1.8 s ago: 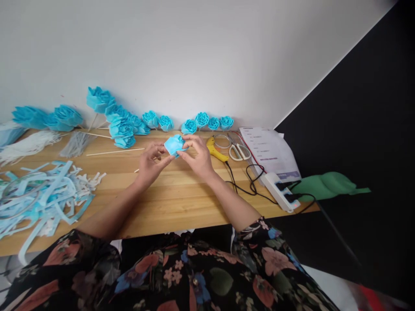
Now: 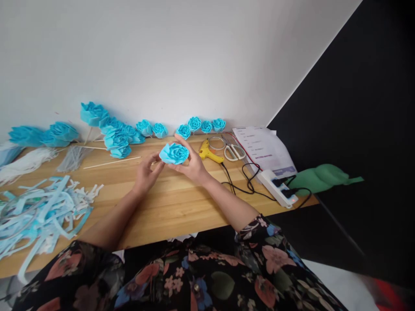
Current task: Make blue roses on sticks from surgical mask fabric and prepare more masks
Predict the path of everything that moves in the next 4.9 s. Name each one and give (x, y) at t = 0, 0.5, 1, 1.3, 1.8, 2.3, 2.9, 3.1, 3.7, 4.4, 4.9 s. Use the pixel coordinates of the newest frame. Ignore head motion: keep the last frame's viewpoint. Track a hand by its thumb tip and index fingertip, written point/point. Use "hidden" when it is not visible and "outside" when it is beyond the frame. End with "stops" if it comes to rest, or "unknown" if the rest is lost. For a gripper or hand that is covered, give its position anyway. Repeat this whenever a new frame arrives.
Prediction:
blue fabric rose on a stick: (174, 154) (165, 157) (165, 160) (169, 162) (165, 155) (48, 93) (79, 114) (80, 121) (103, 130) (106, 127) (76, 115)
left hand: (165, 161)/(165, 158) (161, 161)/(161, 166) (162, 163)/(165, 165) (167, 164)/(165, 166) (161, 160)/(164, 160) (80, 123)/(85, 119) (82, 138)/(87, 138) (83, 141)/(88, 143) (90, 146)/(93, 145) (93, 145)/(98, 146) (80, 139)/(87, 138)
right hand: (167, 166)/(173, 134) (161, 181)/(172, 131) (163, 180)/(166, 137) (162, 176)/(164, 151) (165, 169)/(169, 139) (168, 167)/(163, 155) (169, 168)/(164, 161) stops

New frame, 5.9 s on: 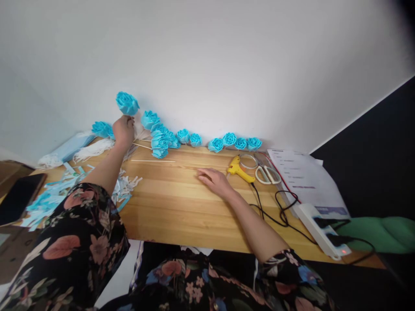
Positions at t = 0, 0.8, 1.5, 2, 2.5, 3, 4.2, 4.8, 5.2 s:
blue fabric rose on a stick: (128, 104) (137, 116) (130, 109) (137, 112) stops
left hand: (130, 122)/(132, 120) (138, 129)/(136, 132) (132, 124)/(132, 125) (138, 127)/(138, 128) (131, 128)/(129, 125) (133, 133)/(131, 128) (140, 127)/(138, 127) (143, 130)/(141, 131) (143, 133)/(139, 137)

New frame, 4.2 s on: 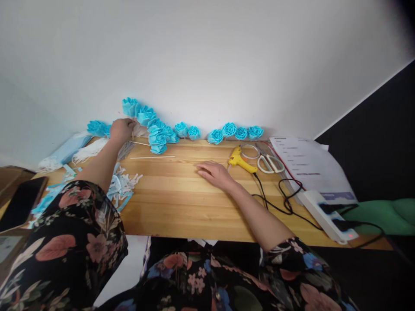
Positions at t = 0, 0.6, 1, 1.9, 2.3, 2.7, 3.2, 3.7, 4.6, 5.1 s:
blue fabric rose on a stick: (131, 107) (132, 108) (130, 108) (129, 108) (129, 104) (127, 107) (128, 107) (126, 114) (122, 106) (124, 107)
left hand: (134, 123)/(133, 123) (139, 126)/(136, 127) (139, 129)/(136, 134) (140, 131)/(135, 135) (141, 127)/(135, 131) (141, 129)/(134, 135) (141, 130)/(134, 135) (151, 134)/(145, 128) (142, 126)/(138, 129) (140, 130)/(134, 134)

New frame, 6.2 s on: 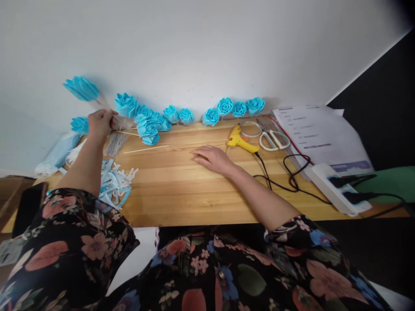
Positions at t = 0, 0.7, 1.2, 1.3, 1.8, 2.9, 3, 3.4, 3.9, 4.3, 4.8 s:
blue fabric rose on a stick: (82, 89) (94, 97) (130, 114) (131, 114) (133, 111) (102, 93) (104, 93) (104, 97) stops
left hand: (112, 112)/(117, 116) (113, 122)/(114, 131) (129, 132)/(127, 133) (129, 132)/(126, 133) (131, 130)/(129, 134) (114, 114)/(116, 119) (116, 114)/(116, 120) (117, 113)/(115, 123) (117, 111)/(114, 119) (116, 112)/(113, 121) (111, 116)/(108, 115)

